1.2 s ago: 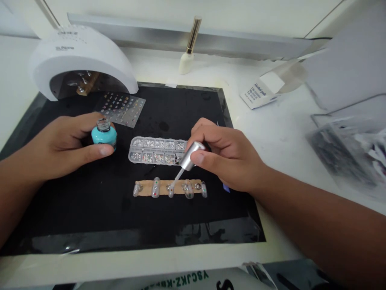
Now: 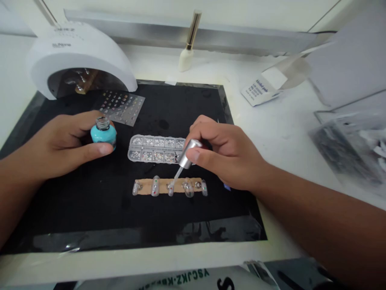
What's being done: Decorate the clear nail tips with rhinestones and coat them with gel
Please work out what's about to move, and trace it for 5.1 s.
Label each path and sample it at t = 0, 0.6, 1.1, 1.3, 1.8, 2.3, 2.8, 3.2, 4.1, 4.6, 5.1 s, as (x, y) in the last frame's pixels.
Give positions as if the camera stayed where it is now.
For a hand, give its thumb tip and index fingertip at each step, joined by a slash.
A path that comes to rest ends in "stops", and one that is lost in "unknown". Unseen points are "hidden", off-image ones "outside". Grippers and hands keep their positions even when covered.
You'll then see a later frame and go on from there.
turquoise gel polish bottle: (104, 134) (105, 133) (104, 133) (104, 134) (104, 133) (104, 134) (104, 133) (104, 134) (82, 130) (156, 147) (161, 156)
silver cap with polish brush: (189, 155) (182, 159) (187, 155) (184, 166) (185, 161) (188, 155) (184, 164) (186, 154) (220, 127) hidden (236, 117)
left hand: (140, 143)/(138, 145) (142, 144)/(139, 145) (139, 143)/(138, 144) (139, 144)/(138, 145) (140, 143)/(138, 146) (140, 143)/(138, 145) (139, 143)/(138, 146) (140, 144)/(138, 148) (168, 142)/(150, 144) (225, 161)/(209, 156) (225, 170)/(203, 164)
right hand: (208, 152)/(220, 159) (198, 156)/(219, 163) (206, 152)/(220, 160) (206, 171)/(216, 169) (207, 164)/(214, 165) (210, 157)/(214, 157) (203, 170)/(213, 167) (206, 157)/(215, 158) (299, 108)/(269, 134) unknown

